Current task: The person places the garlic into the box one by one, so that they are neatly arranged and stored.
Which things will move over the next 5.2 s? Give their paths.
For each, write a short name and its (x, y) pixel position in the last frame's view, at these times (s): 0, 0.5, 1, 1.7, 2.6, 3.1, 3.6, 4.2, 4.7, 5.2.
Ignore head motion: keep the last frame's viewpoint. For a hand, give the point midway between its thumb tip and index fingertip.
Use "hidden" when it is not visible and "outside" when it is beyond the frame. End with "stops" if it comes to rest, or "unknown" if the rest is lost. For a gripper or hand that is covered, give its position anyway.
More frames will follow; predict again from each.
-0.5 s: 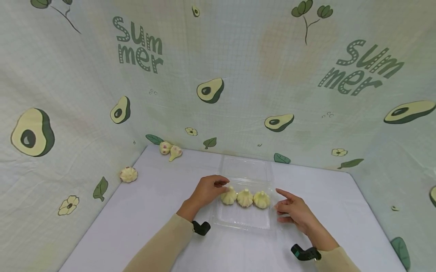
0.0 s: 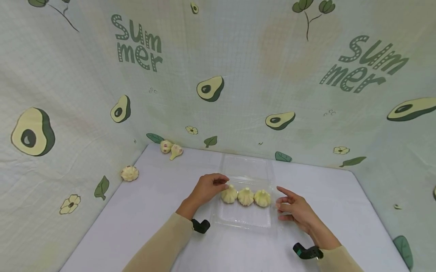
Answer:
white garlic bulb: (129, 173) (129, 173) (129, 173) (129, 173) (129, 173) (129, 172) (137, 172) (145, 174) (152, 172) (159, 172)
left hand: (229, 186) (229, 185) (219, 177) (158, 161) (129, 164) (130, 168) (136, 173) (144, 174) (151, 171) (156, 168)

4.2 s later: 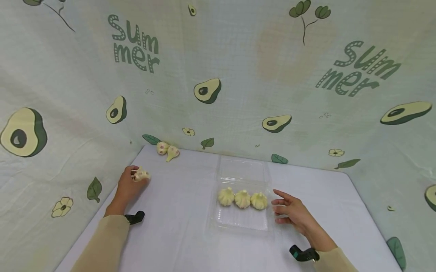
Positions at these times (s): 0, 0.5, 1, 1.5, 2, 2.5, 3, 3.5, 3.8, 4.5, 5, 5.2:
white garlic bulb: (141, 176) (147, 174) (155, 174) (163, 174) (174, 176) (186, 179) (201, 186) (221, 195) (230, 201) (251, 216) (257, 221) (259, 222)
left hand: (140, 176) (147, 172) (152, 169) (162, 169) (173, 169) (185, 174) (203, 182) (224, 193) (234, 199) (255, 215) (262, 221) (264, 221)

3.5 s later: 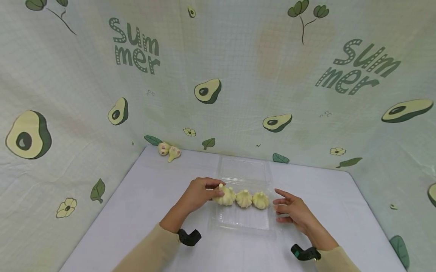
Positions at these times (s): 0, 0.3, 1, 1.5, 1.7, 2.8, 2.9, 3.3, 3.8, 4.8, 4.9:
white garlic bulb: (222, 195) (231, 201) (252, 215) (259, 220) stops
left hand: (225, 192) (236, 199) (257, 214) (263, 220) (266, 220) (268, 219) (268, 219) (268, 218) (250, 192) (193, 149) (188, 147)

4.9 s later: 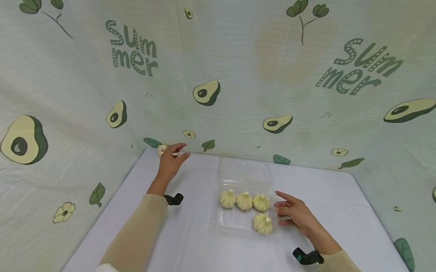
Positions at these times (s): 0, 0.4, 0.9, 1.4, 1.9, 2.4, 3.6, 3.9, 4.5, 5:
purple-tinged garlic bulb: (175, 153) (175, 153) (173, 152) (175, 154) (177, 160) (174, 162) (182, 162) (186, 164) (193, 170) (198, 176)
left hand: (188, 149) (176, 147) (175, 151) (176, 154) (175, 160) (175, 162) (180, 162) (184, 165) (191, 168) (198, 173)

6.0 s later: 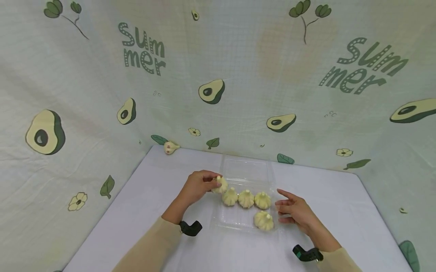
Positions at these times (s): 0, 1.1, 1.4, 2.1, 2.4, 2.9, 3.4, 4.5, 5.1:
purple-tinged garlic bulb: (220, 185) (242, 208) (245, 211) (247, 216) stops
left hand: (222, 183) (246, 206) (251, 210) (253, 215) (252, 218) (250, 219) (250, 220) (248, 219) (248, 213)

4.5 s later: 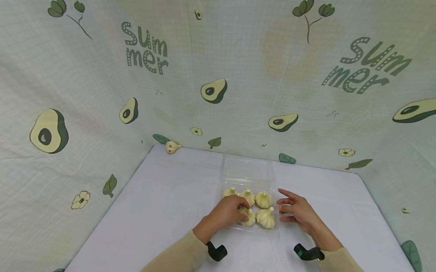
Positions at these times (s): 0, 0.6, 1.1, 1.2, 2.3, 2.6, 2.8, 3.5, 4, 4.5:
left hand: (250, 218) (250, 213) (238, 191) (234, 185) (188, 150) (181, 145) (179, 143) (174, 144) stops

